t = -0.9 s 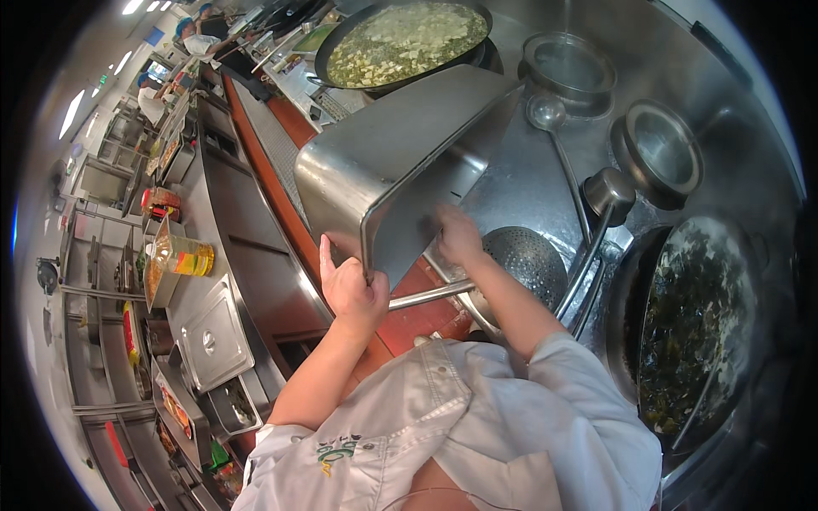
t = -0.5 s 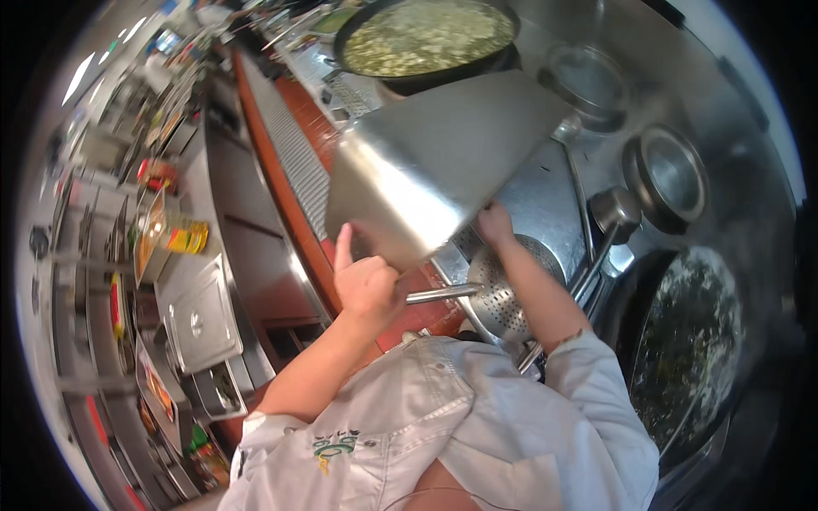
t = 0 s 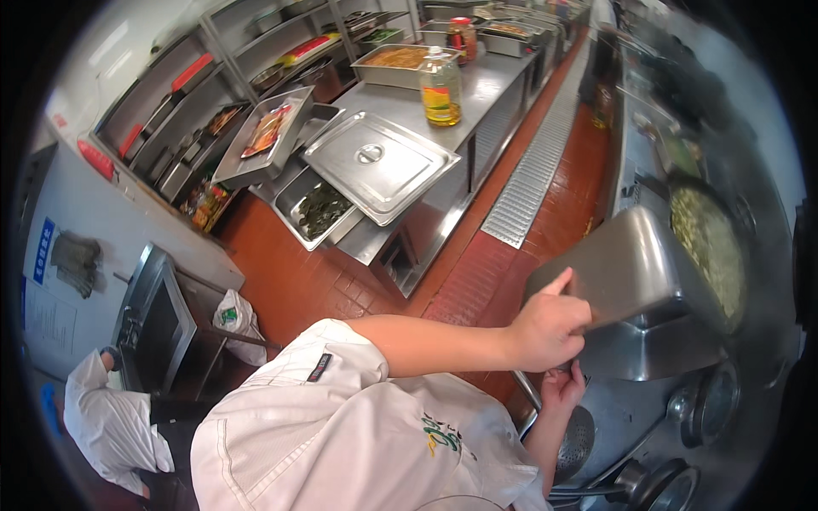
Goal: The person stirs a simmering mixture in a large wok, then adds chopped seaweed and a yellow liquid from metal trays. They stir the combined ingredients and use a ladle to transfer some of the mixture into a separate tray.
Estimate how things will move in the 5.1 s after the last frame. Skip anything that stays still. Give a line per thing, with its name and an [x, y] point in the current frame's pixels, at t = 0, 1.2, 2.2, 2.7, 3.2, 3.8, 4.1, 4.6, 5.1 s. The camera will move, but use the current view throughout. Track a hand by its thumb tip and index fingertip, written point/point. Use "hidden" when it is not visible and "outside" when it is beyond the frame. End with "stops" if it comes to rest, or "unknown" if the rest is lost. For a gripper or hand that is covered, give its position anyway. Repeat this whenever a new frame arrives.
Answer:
deep rectangular steel pan: [633, 296] [427, 137] stops
large perforated steel skimmer: [571, 441] [571, 441] [562, 434] [637, 369] [644, 361] [644, 361] [610, 348] [654, 378] [653, 390]
long round steel ladle: [654, 428] [654, 428] [654, 428] [654, 428] [649, 433] [621, 425] stops
long-handled steel water scoop: [601, 489] [601, 489] [601, 489] [604, 487] outside [617, 476] [610, 465] [608, 471] [608, 471]
left hand: [569, 329]/[564, 327] [280, 175]/[262, 167] [521, 366]/[530, 351] [566, 335]/[574, 321] [601, 467]/[602, 469] [567, 403]/[586, 412] [510, 312]/[526, 300] [573, 345]/[590, 337] [585, 355]/[615, 350]
right hand: [580, 358]/[576, 344] [426, 247]/[423, 247] [467, 493]/[474, 497] [528, 479]/[539, 491] [510, 503]/outside [542, 472]/[551, 487] [536, 449]/[551, 467] [539, 404]/[553, 407] outside

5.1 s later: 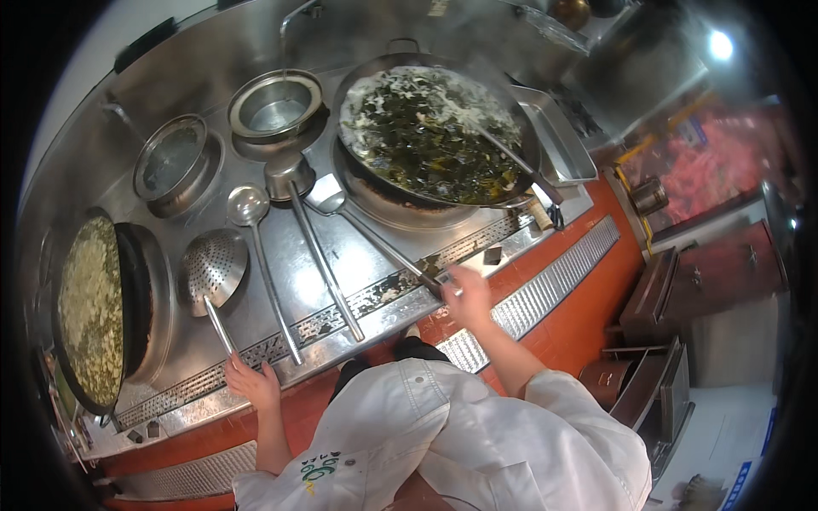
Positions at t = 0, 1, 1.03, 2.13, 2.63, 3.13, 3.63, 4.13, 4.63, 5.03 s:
steel spatula with black grip: [377, 239] [351, 247] [349, 249] [352, 264] stops
long stirring spatula with brown wooden grip: [507, 153] [523, 120] [527, 118] [537, 145] [612, 168] [504, 159] [467, 118] [535, 140] [603, 124] [546, 131]
left hand: [262, 364]/[231, 351] [369, 317]/[352, 303] [368, 320]/[351, 305] [384, 406]/[371, 404] [376, 385]/[366, 381] [376, 391]/[367, 388] [386, 403]/[376, 400] [380, 394]/[371, 391] [401, 386]/[391, 385] [445, 365]/[434, 367]
right hand: [446, 287]/[450, 268] [565, 152]/[559, 134] [568, 151]/[560, 134] [589, 169]/[562, 147] [664, 184]/[649, 163] [545, 186]/[529, 165] [514, 144]/[491, 122] [600, 140]/[567, 127] [661, 129]/[639, 110] [593, 135]/[572, 125]

